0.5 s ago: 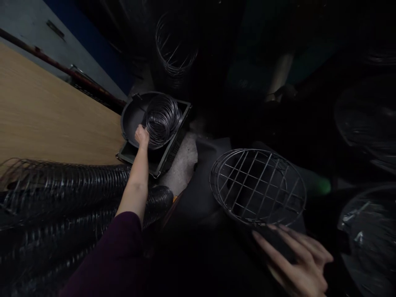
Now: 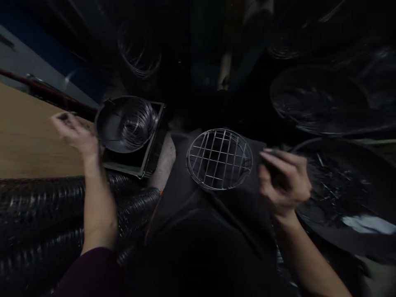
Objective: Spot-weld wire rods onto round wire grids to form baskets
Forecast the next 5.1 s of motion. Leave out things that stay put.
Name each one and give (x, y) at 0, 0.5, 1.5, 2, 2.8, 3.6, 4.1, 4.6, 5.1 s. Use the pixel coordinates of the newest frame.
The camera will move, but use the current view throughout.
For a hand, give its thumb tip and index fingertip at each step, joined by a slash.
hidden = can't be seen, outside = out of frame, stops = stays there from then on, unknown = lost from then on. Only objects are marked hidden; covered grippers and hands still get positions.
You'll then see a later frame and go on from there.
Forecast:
round wire grid basket: (220, 159) (223, 159) (227, 153) (228, 159) (224, 158) (227, 158) (218, 156) (227, 153) (229, 134)
metal wire ring: (85, 97) (223, 157) (223, 154) (222, 163) (224, 157) (224, 160) (217, 155) (219, 153) (229, 126)
left hand: (70, 113)/(76, 114) (202, 136)/(205, 133) (210, 138)/(211, 133) (204, 135)/(210, 135) (211, 137)/(215, 130) (213, 138)/(216, 132) (211, 136)/(212, 130) (218, 132)/(223, 113) (217, 151)/(217, 118)
right hand: (257, 167)/(264, 152) (258, 151)/(259, 145) (247, 177)/(250, 171) (219, 192)/(248, 178) (251, 172)/(255, 163) (225, 194)/(250, 176) (233, 187)/(252, 173) (298, 171)/(299, 166) (299, 173)/(295, 179)

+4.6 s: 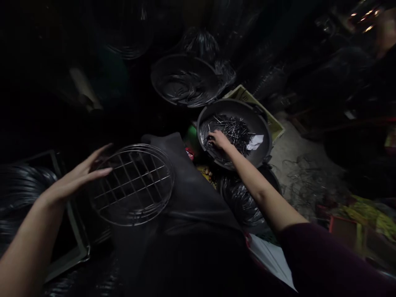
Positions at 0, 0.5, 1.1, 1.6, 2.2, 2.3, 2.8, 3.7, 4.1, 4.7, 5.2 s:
round wire grid basket: (132, 185) (131, 157) (134, 160) (105, 144) (98, 134) (95, 131) (94, 134) (92, 134) (94, 135) (89, 126) (93, 123)
metal wire ring: (134, 182) (127, 148) (129, 152) (97, 134) (89, 125) (86, 121) (86, 125) (84, 126) (86, 127) (80, 117) (85, 114)
short wire rod: hidden (211, 139) (133, 164) (104, 147) (95, 134) (91, 129) (83, 120) (84, 117) hidden hidden hidden
left hand: (111, 167)/(107, 142) (135, 178)/(107, 148) (131, 177)/(117, 152) (107, 167)/(82, 139) (102, 157)/(77, 129) (99, 153)/(74, 125) (94, 149)/(69, 120) (86, 138)/(62, 109) (83, 138)/(59, 109) (78, 131)/(37, 90) (77, 130)/(50, 103)
right hand: (211, 139)/(209, 135) (210, 142)/(212, 146) (132, 169)/(135, 164) (116, 159)/(105, 156) (111, 145)/(98, 143) (108, 142)/(95, 139) (104, 136)/(95, 131) (92, 118)/(109, 118) (95, 116)/(106, 116) (90, 100)/(97, 100) (96, 85)/(86, 78)

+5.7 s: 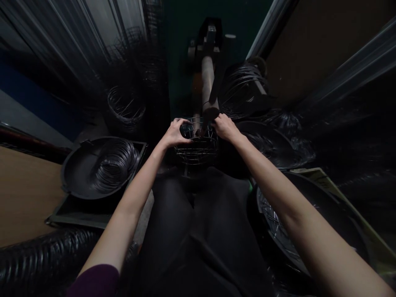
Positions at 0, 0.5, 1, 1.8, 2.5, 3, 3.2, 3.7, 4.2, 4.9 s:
round wire grid basket: (196, 143) (195, 141) (196, 142) (204, 165) (202, 153) (200, 154) (198, 150) (197, 143) (195, 141) (197, 155)
metal wire ring: (196, 138) (195, 137) (196, 137) (204, 158) (201, 146) (200, 148) (198, 143) (197, 139) (195, 135) (197, 148)
short wire rod: hidden hidden hidden (207, 168) (203, 150) (204, 147) (202, 141) (203, 133) hidden hidden
short wire rod: hidden hidden hidden hidden hidden hidden hidden hidden (273, 229) (230, 171)
left hand: (191, 142)/(190, 124) (187, 149)/(178, 123) (183, 155)/(169, 132) (193, 176)/(199, 156) (194, 164)/(196, 143) (194, 160)/(194, 138) (192, 156)/(193, 134) (193, 145)/(193, 125) (182, 156)/(169, 131) (189, 167)/(191, 147)
right hand: (212, 124)/(209, 120) (243, 145)/(240, 137) unknown

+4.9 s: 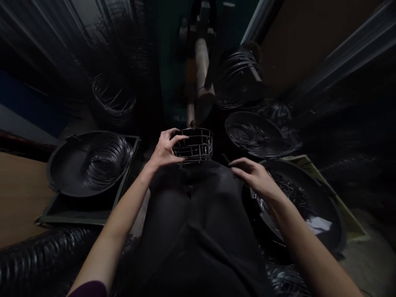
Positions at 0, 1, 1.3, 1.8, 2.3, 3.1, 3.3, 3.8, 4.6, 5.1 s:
round wire grid basket: (192, 146) (196, 143) (195, 144) (192, 139) (191, 132) (184, 146) (190, 151) (197, 148) (195, 143) (193, 140)
metal wire ring: (192, 139) (195, 135) (194, 137) (192, 133) (191, 127) (183, 138) (190, 143) (197, 141) (194, 136) (193, 134)
short wire rod: (226, 160) (197, 139) (197, 136) (196, 129) hidden hidden hidden hidden hidden hidden
short wire rod: hidden hidden hidden hidden hidden hidden (216, 169) (197, 146) (197, 138) (197, 131)
left hand: (185, 158)/(187, 138) (189, 152)/(190, 131) (191, 151)/(190, 131) (189, 141)/(188, 122) (183, 142)/(175, 111) (177, 160)/(167, 130) (181, 162)/(186, 141) (186, 157)/(191, 139) (189, 150)/(191, 130) (189, 144)/(189, 123)
right hand: (231, 168)/(229, 163) (201, 149)/(194, 144) (201, 147)/(196, 141) (203, 134)/(203, 134) (248, 160)/(245, 158) unknown

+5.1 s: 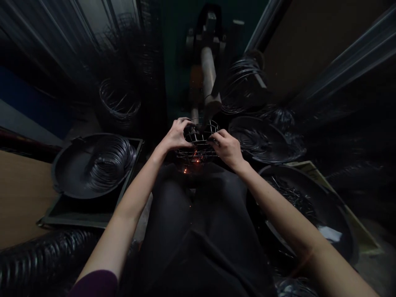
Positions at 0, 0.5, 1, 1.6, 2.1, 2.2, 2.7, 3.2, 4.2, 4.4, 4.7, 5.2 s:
round wire grid basket: (197, 144) (197, 136) (192, 135) (190, 150) (195, 153) (195, 157) (201, 153) (199, 157) (199, 148) (199, 146) (197, 140) (196, 135)
metal wire ring: (197, 138) (197, 131) (191, 130) (189, 142) (195, 145) (194, 149) (201, 145) (200, 150) (198, 141) (198, 139) (197, 134) (196, 130)
short wire rod: (202, 134) (202, 126) hidden hidden hidden hidden hidden hidden hidden hidden hidden hidden
short wire rod: hidden hidden hidden hidden hidden (265, 218) (274, 189) (203, 157) (201, 140) (203, 139) (202, 130) (203, 126)
left hand: (193, 147)/(194, 126) (194, 138)/(191, 114) (183, 146)/(166, 125) (184, 159)/(170, 132) (189, 163)/(186, 140) (188, 164)/(186, 140) (194, 164)/(192, 144) (195, 168)/(195, 149) (194, 152)/(193, 131) (194, 149)/(190, 126) (195, 143)/(190, 119) (198, 135)/(193, 110)
right hand: (209, 140)/(209, 140) (216, 135)/(216, 134) (267, 226)/(267, 226) (271, 224)/(268, 223) unknown

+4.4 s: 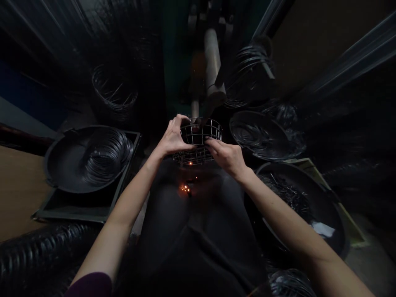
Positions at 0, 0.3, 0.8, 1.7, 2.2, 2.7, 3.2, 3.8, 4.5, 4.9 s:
round wire grid basket: (198, 142) (197, 135) (196, 129) (194, 133) (190, 140) (203, 155) (201, 148) (199, 142) (195, 138) (194, 141)
metal wire ring: (198, 134) (197, 129) (196, 124) (192, 126) (190, 132) (203, 148) (201, 140) (199, 134) (195, 132) (194, 135)
short wire rod: (203, 134) (202, 125) (203, 120) hidden hidden hidden hidden hidden hidden hidden
short wire rod: hidden hidden hidden hidden (277, 211) (205, 159) (201, 145) (201, 136) (201, 128) (200, 128)
left hand: (194, 145)/(190, 120) (195, 138)/(190, 112) (198, 130)/(193, 102) (178, 149)/(171, 121) (180, 152)/(167, 123) (195, 165)/(197, 148) (193, 156)/(195, 138) (194, 150)/(196, 130) (193, 140)/(192, 121) (194, 140)/(190, 121)
right hand: (208, 144)/(203, 141) (211, 136)/(209, 135) (211, 127)/(210, 124) (257, 199)/(264, 204) (273, 205)/(276, 209) (204, 161)/(203, 159) (206, 156)/(199, 150) (205, 148)/(199, 144) (207, 137)/(207, 136) (208, 134)/(208, 133)

